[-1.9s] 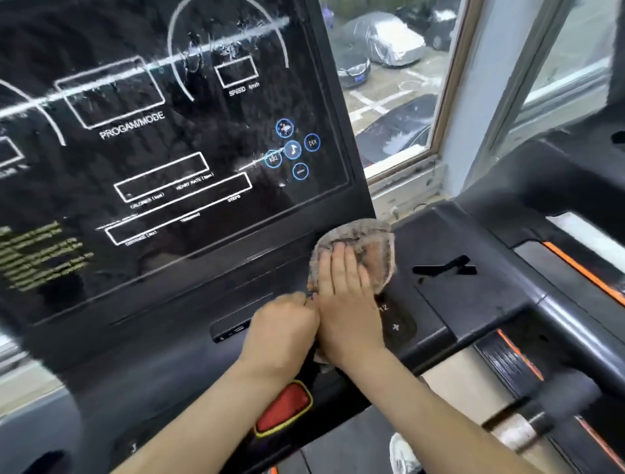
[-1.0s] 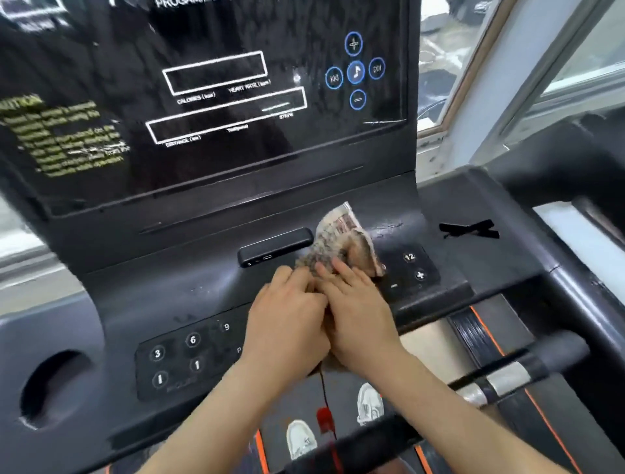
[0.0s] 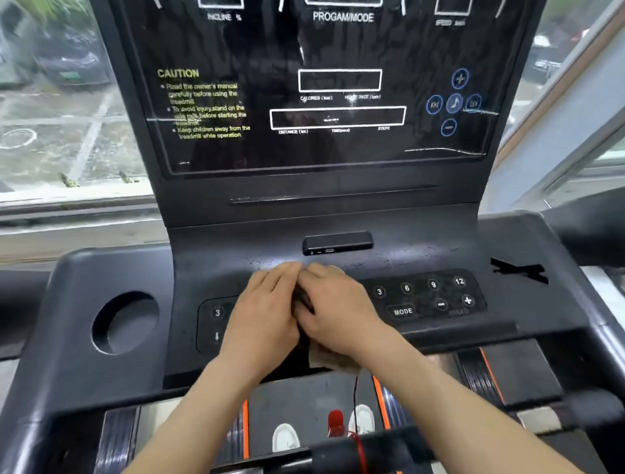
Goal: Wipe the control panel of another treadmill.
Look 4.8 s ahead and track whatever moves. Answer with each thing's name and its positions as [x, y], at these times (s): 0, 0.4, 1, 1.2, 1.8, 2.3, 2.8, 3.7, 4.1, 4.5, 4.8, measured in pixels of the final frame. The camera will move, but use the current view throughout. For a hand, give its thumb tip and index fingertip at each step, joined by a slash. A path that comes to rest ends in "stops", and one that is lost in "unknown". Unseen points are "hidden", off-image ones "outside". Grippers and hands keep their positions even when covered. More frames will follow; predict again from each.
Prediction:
striped gray-brown cleaning cloth: [322, 323] [281, 295] [164, 342] [199, 323] [382, 323] [402, 310] [496, 289] [482, 271] [520, 86] outside outside
left hand: [285, 306]/[299, 274] [244, 296]/[254, 281] [135, 351]/[152, 315] [151, 351]/[157, 316] [370, 355]/[378, 308] [378, 365]/[382, 314] [489, 285]/[480, 258] [494, 222]/[503, 187] [510, 155]/[542, 85] [534, 31]/outside outside
right hand: [298, 299]/[296, 288] [272, 315]/[263, 293] [168, 385]/[168, 366] [177, 338]/[169, 313] [389, 340]/[373, 312] [405, 350]/[386, 312] [489, 280]/[475, 254] [475, 204]/[459, 196] [504, 65]/[504, 49] outside outside

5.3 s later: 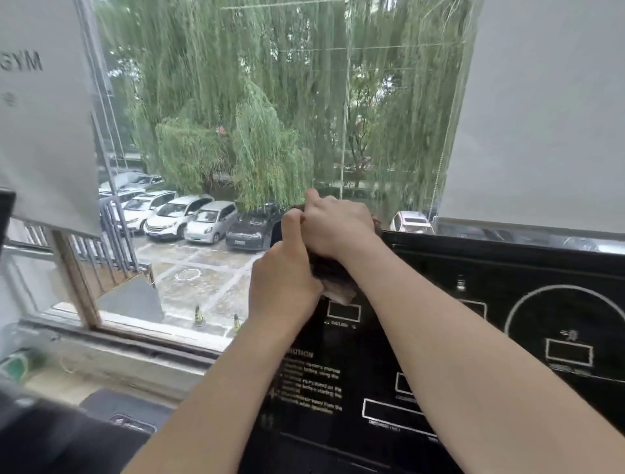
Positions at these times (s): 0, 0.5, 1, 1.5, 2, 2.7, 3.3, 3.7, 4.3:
striped gray-brown cleaning cloth: [330, 262] [289, 275] [285, 323] [286, 326] outside outside outside outside outside
left hand: [317, 256]/[308, 212] [279, 331]/[272, 307] [238, 280]/[253, 269] [236, 302]/[260, 301] outside outside outside outside outside
right hand: [310, 211]/[317, 205] [266, 291]/[264, 259] [237, 323]/[263, 323] [235, 325]/[258, 320] outside outside outside outside outside

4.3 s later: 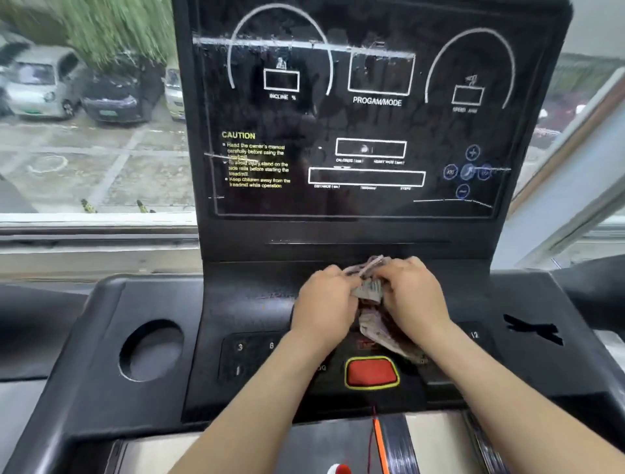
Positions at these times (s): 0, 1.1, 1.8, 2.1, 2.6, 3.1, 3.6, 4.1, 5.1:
striped gray-brown cleaning cloth: [373, 303] [349, 276] [428, 269] [328, 261] [307, 285] [456, 278] [455, 233] [453, 190] [399, 38]
left hand: [340, 293]/[353, 279] [336, 245]/[335, 237] [423, 249]/[428, 241] [304, 243]/[312, 241] [277, 247]/[283, 233] [444, 247]/[452, 241] [433, 225]/[434, 221] [449, 169]/[446, 162] [380, 42]/outside
right hand: [379, 285]/[365, 282] [366, 259]/[355, 235] [442, 254]/[442, 234] [327, 255]/[324, 243] [312, 250]/[302, 236] [474, 249]/[468, 233] [458, 217]/[448, 213] [438, 191]/[461, 151] [388, 33]/outside

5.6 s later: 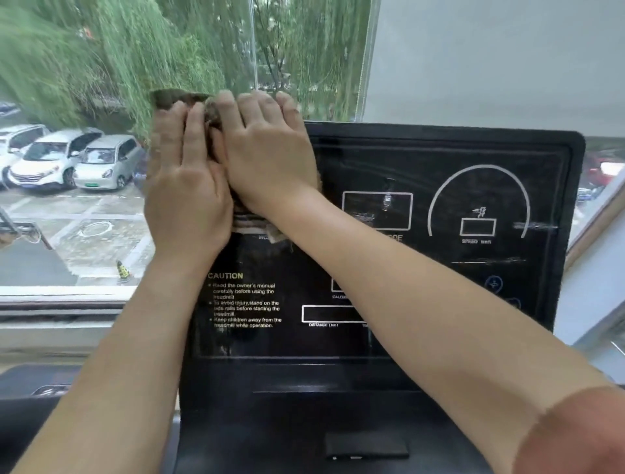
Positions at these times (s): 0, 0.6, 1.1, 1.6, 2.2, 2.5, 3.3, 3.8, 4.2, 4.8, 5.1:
striped gray-brown cleaning cloth: [225, 156] [216, 208] [207, 408] outside outside outside outside outside outside outside outside
left hand: [203, 149]/[191, 105] [190, 223]/[148, 176] [150, 389]/[158, 416] outside outside outside outside outside outside/[525, 468] outside outside
right hand: [221, 126]/[234, 102] [203, 208]/[191, 153] [172, 388]/[188, 370] outside outside outside outside outside outside/[553, 455] outside outside

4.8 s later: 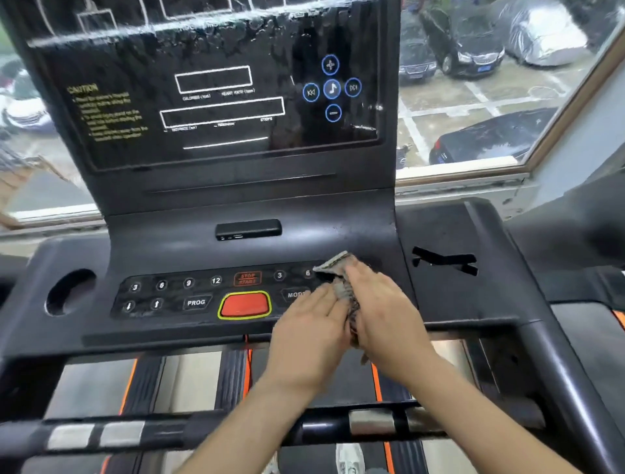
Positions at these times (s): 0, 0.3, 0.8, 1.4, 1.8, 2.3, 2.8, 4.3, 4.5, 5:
striped gray-brown cleaning cloth: [345, 293] [323, 309] [186, 328] [111, 312] [110, 313] [126, 290] [140, 210] [243, 191] [265, 201] [117, 301]
left hand: [346, 319]/[346, 303] [314, 328]/[323, 323] [171, 351]/[177, 343] [94, 310]/[108, 297] [89, 309]/[100, 305] [102, 264]/[116, 252] [101, 195]/[104, 187] [207, 195]/[203, 190] [228, 208]/[228, 209] [81, 316]/[89, 308]
right hand: [360, 308]/[352, 264] [333, 334]/[323, 287] [203, 343]/[192, 307] [105, 305]/[108, 271] [108, 312]/[113, 281] [135, 269]/[123, 253] [168, 201]/[166, 190] [280, 181]/[279, 173] [307, 181]/[307, 193] [157, 288]/[142, 272]

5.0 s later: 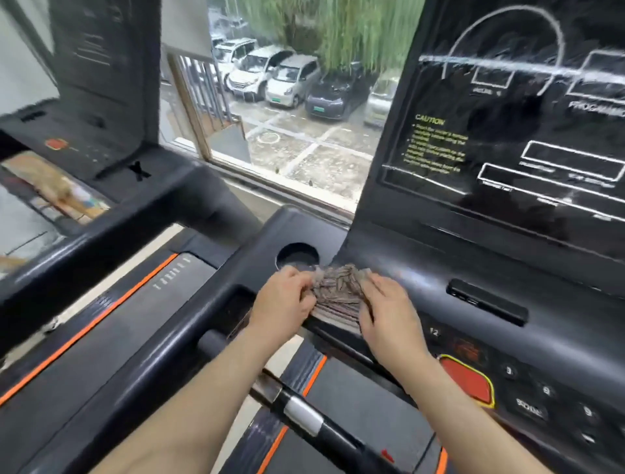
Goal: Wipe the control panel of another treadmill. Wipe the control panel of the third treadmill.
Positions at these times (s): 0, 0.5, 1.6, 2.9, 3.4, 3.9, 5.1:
striped gray-brown cleaning cloth: [338, 293] [277, 370] outside outside outside outside [35, 123]
left hand: [309, 290]/[313, 285] [244, 364]/[235, 375] outside outside outside outside [17, 123]/[33, 126]
right hand: [375, 303]/[367, 281] [309, 369]/[288, 356] outside outside outside outside [35, 125]/[48, 118]

